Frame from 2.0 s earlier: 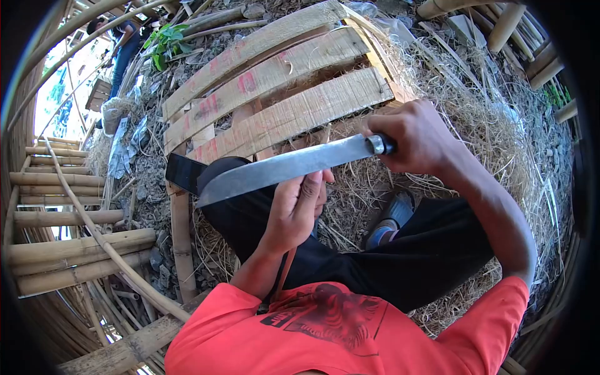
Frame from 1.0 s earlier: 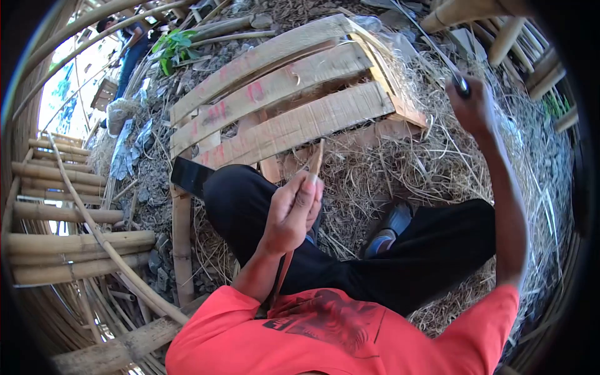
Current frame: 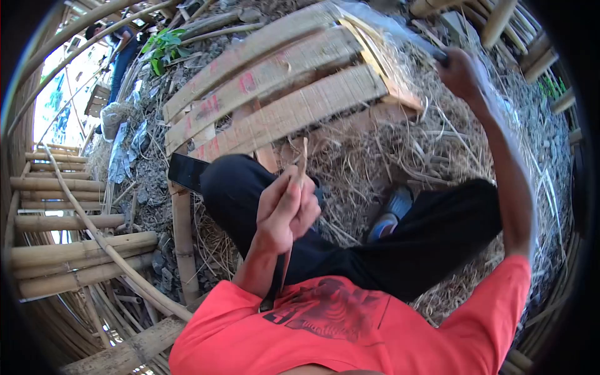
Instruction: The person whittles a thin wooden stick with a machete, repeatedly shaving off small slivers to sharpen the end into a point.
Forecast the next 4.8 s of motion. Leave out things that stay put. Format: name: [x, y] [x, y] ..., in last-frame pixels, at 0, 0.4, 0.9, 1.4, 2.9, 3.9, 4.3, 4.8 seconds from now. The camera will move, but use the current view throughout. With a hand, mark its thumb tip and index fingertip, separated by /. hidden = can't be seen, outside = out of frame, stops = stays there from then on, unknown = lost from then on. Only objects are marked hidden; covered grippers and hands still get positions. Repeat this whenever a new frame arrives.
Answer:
steel machete with black handle: [394, 28] [317, 135] [299, 165] [371, 26] [291, 166] [292, 170] [316, 145] [389, 28]
thin pointed wooden stick: [292, 223] [298, 236] [291, 254] [302, 220] [297, 245] [295, 241] [296, 229] [292, 225]
left hand: [296, 190]/[303, 208] [328, 165]/[331, 177] [324, 169]/[336, 159] [326, 164]/[340, 172] [320, 163]/[333, 174] [314, 163]/[330, 168] [305, 160]/[316, 173] [295, 157]/[313, 170]
right hand: [440, 61]/[441, 62] [394, 110]/[398, 112] [381, 137]/[379, 127] [426, 63]/[426, 64] [379, 142]/[377, 133] [377, 146]/[375, 135] [388, 108]/[393, 107] [438, 74]/[440, 77]

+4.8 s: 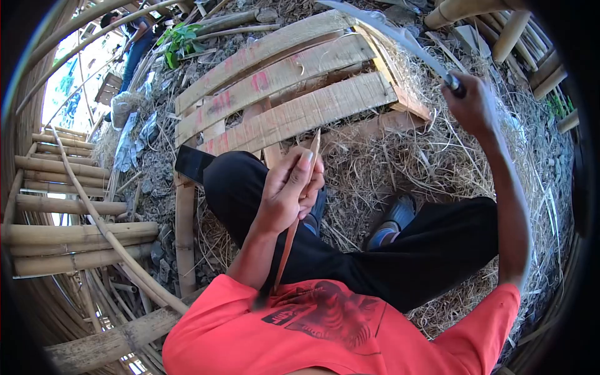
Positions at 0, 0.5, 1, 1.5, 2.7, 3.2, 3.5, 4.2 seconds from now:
steel machete with black handle: [401, 37] [303, 144] [327, 130] [316, 107] [295, 158] [433, 39] [314, 117] [383, 66]
thin pointed wooden stick: [295, 220] [301, 223] [298, 219] [303, 213] [295, 235] [295, 209] [305, 214] [295, 210]
left hand: [303, 154]/[320, 169] [313, 165]/[327, 168] [305, 148]/[315, 165] [310, 153]/[331, 150] [317, 158]/[332, 161] [304, 158]/[323, 154] [319, 153]/[338, 162] [287, 164]/[297, 195]
right hand: [447, 85]/[448, 88] [389, 144]/[392, 138] [401, 117]/[406, 118] [400, 120]/[403, 117] [382, 146]/[382, 137] [450, 68]/[450, 74] [402, 126]/[402, 124] [412, 93]/[414, 96]

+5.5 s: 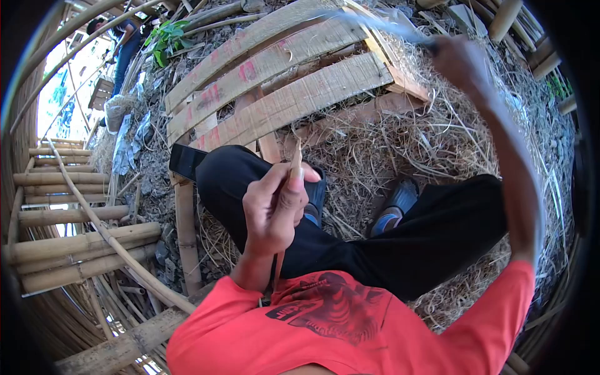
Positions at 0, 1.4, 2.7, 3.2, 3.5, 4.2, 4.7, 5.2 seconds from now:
steel machete with black handle: [382, 25] [321, 58] [279, 135] [307, 131] [440, 19] [281, 183] [400, 26] [279, 161]
thin pointed wooden stick: [287, 217] [292, 213] [291, 235] [288, 230] [273, 217] [291, 246] [291, 219] [295, 238]
left hand: [297, 181]/[312, 174] [310, 154]/[323, 161] [304, 157]/[321, 160] [294, 150]/[310, 154] [269, 168]/[285, 174] [309, 173]/[319, 181] [300, 159]/[311, 170] [307, 159]/[323, 173]
right hand: [435, 52]/[434, 53] [398, 82]/[404, 86] [373, 134]/[377, 126] [389, 110]/[394, 109] [451, 46]/[452, 55] [369, 151]/[367, 140] [435, 63]/[441, 72] [374, 149]/[370, 140]

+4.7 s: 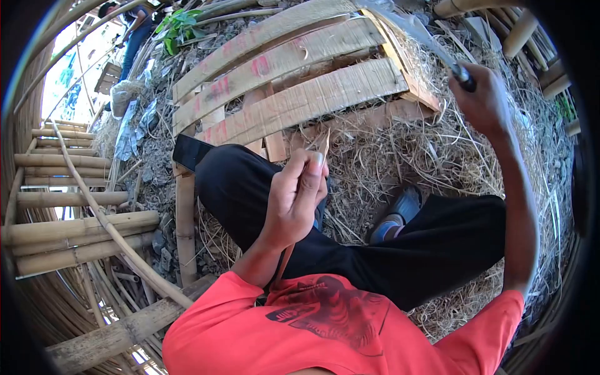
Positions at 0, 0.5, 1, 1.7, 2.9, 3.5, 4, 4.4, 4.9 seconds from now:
steel machete with black handle: [422, 36] [290, 162] [435, 70] [308, 157] [334, 106] [301, 183] [311, 190] [426, 46] [310, 149]
thin pointed wooden stick: [298, 223] [301, 243] [302, 213] [303, 238] [306, 226] [299, 258] [304, 267] [295, 237] [294, 246]
left hand: [313, 162]/[323, 174] [321, 163]/[334, 179] [313, 158]/[328, 175] [314, 159]/[324, 174] [322, 170]/[346, 166] [331, 182]/[350, 189] [340, 191]/[351, 199] [292, 199]/[310, 207] [315, 164]/[330, 175]
right hand: [453, 76]/[459, 86] [387, 158]/[384, 148] [436, 82]/[441, 95] [394, 141]/[398, 136] [416, 134]/[421, 129] [394, 170]/[397, 155] [405, 164]/[411, 154] [472, 87]/[476, 91] [411, 149]/[415, 142]

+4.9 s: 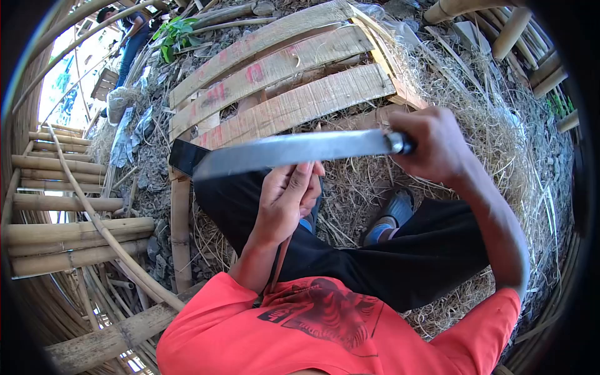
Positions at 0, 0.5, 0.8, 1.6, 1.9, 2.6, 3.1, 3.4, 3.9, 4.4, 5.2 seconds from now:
steel machete with black handle: [302, 148] [317, 161] [456, 29] [305, 157] [450, 21] [309, 192] [414, 34] [312, 157] [433, 33] [299, 153] [485, 39]
thin pointed wooden stick: [288, 239] [296, 241] [279, 212] [293, 247] [282, 212] [301, 247] [295, 214] [294, 242] [293, 218] [300, 230] [280, 209]
left hand: [306, 161]/[321, 171] [317, 165]/[325, 179] [284, 167]/[298, 182] [320, 163]/[337, 168] [296, 169]/[314, 173] [324, 178]/[325, 204] [305, 158]/[313, 184] [323, 163]/[329, 192] [297, 173]/[311, 195] [317, 157]/[331, 172] [290, 171]/[302, 177]
right hand: [397, 146]/[400, 138] [395, 130]/[401, 125] [467, 61]/[468, 63] [387, 130]/[392, 126] [461, 64]/[463, 64] [389, 135]/[397, 130] [452, 74]/[452, 74] [403, 133]/[406, 125] [456, 64]/[456, 66] [393, 148]/[393, 137] [488, 60]/[490, 65]

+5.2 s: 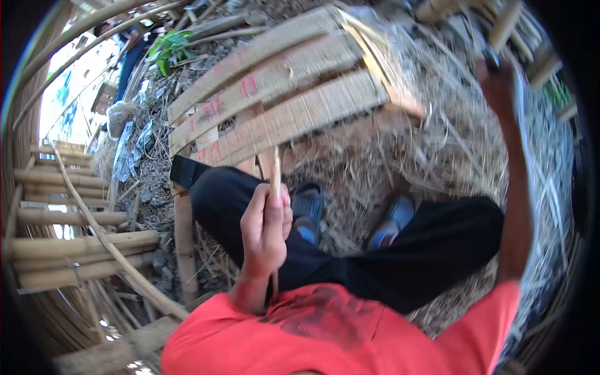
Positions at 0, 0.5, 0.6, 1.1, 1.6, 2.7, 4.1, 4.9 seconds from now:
steel machete with black handle: [476, 36] [305, 143] [297, 166] [336, 134] [336, 115] [325, 90] [344, 66] [456, 29]
thin pointed wooden stick: [276, 225] [295, 247] [297, 262] [288, 257] [296, 221] [294, 231] [284, 238] [268, 238]
left hand: [283, 189]/[296, 193] [309, 173]/[324, 189] [320, 184]/[330, 204] [306, 174]/[317, 183] [305, 180]/[313, 205] [300, 184]/[317, 186] [291, 178]/[312, 194] [264, 197]/[279, 208]
right hand: [481, 58]/[484, 62] [399, 144]/[405, 138] [392, 155]/[395, 145] [419, 101]/[426, 103] [421, 118]/[426, 119] [417, 113]/[419, 114] [416, 95]/[423, 102] [464, 61]/[470, 67]

